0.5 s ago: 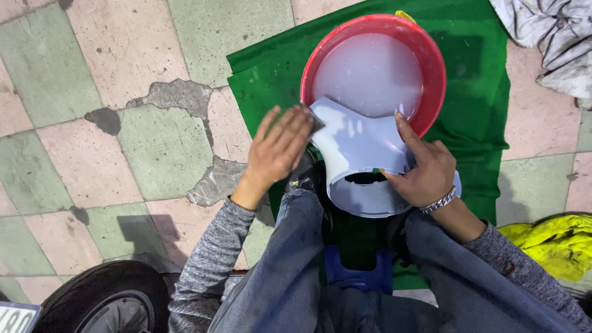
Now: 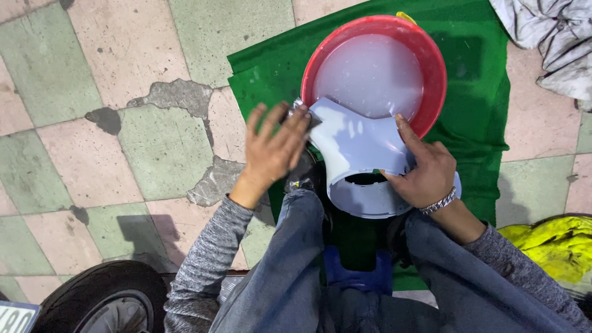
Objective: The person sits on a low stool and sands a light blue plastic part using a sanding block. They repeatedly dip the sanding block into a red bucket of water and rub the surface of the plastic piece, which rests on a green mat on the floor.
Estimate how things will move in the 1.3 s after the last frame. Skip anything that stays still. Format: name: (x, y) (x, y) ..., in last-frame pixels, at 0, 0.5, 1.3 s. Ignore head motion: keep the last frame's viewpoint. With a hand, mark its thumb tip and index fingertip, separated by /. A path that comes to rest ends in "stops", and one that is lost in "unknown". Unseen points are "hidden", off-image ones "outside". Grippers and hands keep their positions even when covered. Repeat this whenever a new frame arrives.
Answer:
small dark gray sanding block: (307, 118) (309, 122) (320, 130)
left hand: (307, 138)/(313, 120) (310, 141)/(315, 125) (315, 145)/(320, 130)

